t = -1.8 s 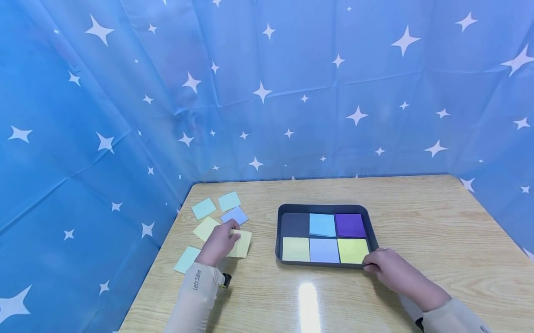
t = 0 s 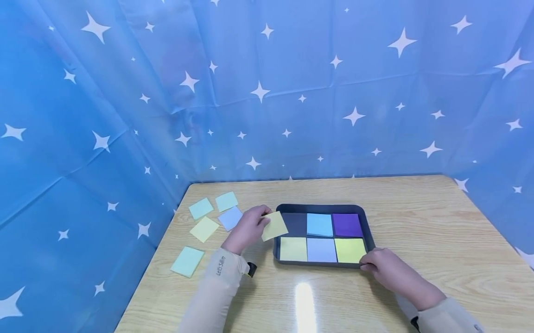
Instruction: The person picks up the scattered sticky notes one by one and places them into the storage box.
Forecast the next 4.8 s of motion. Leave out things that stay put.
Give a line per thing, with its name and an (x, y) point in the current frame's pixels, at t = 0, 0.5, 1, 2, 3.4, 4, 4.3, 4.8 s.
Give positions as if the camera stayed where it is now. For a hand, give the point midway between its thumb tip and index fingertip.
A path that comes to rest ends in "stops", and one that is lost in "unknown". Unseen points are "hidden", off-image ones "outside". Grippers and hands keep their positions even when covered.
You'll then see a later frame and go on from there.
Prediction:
pale yellow sticky note pad: (273, 226) (287, 231) (290, 242) (294, 248) stops
left hand: (278, 218) (292, 224) (299, 232) (303, 239) (304, 244) (304, 242) (300, 238) (287, 229)

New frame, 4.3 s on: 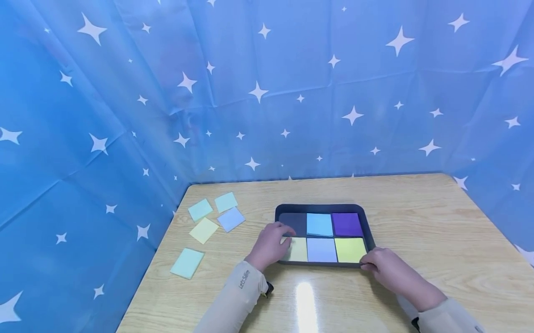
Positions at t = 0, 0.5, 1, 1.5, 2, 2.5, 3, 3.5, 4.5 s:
left hand: (300, 238) (286, 229) (270, 229) (255, 230) (243, 230) (231, 230) (221, 229) (217, 231) (216, 230)

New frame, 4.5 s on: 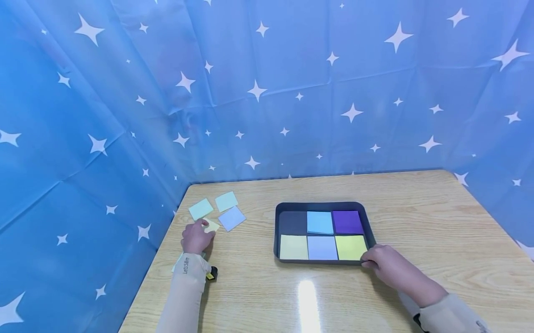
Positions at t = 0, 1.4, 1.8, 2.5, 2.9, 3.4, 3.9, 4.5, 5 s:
pale yellow sticky note pad: (205, 228) (213, 227) (220, 221) (229, 219) (237, 217) (253, 218) (268, 220) (285, 230) (290, 239)
left hand: (217, 229) (214, 217) (218, 215) (225, 211) (234, 209) (252, 208) (269, 210) (286, 219) (293, 228)

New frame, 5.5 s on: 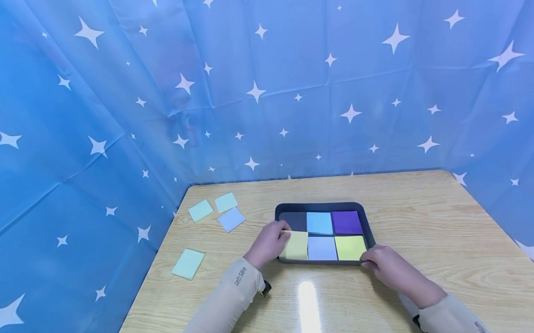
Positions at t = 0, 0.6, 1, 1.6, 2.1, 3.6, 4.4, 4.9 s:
left hand: (298, 234) (298, 237) (297, 239) (295, 239) (293, 233) (253, 222) (242, 218) (242, 217)

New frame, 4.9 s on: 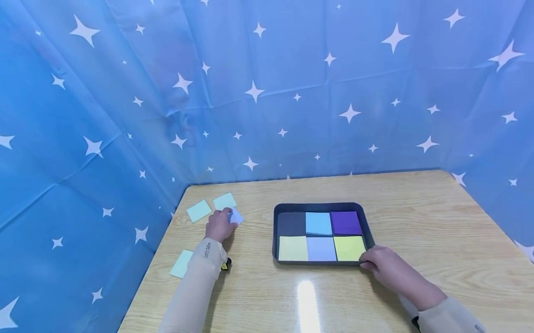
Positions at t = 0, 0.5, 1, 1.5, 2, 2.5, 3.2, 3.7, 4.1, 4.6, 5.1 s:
lavender blue sticky note pad: (230, 218) (232, 218) (233, 218) (237, 221) (244, 222) (252, 221) (261, 220) (272, 221) (281, 223) (292, 229) (307, 236)
left hand: (241, 217) (241, 217) (240, 215) (239, 212) (246, 211) (254, 209) (263, 207) (275, 209) (283, 211) (296, 217) (313, 225)

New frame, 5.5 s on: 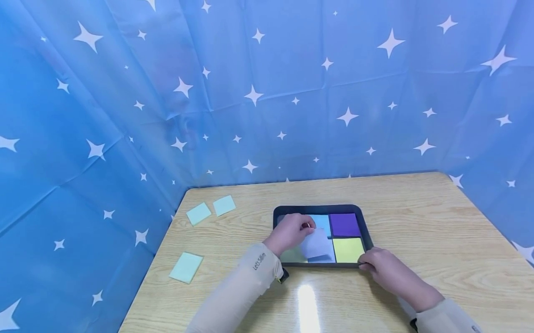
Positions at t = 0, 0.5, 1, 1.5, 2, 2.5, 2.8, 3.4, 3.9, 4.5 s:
left hand: (321, 232) (327, 237) (326, 236) (328, 241) (321, 239) (311, 235) (304, 233) (285, 229) (270, 229) (247, 236)

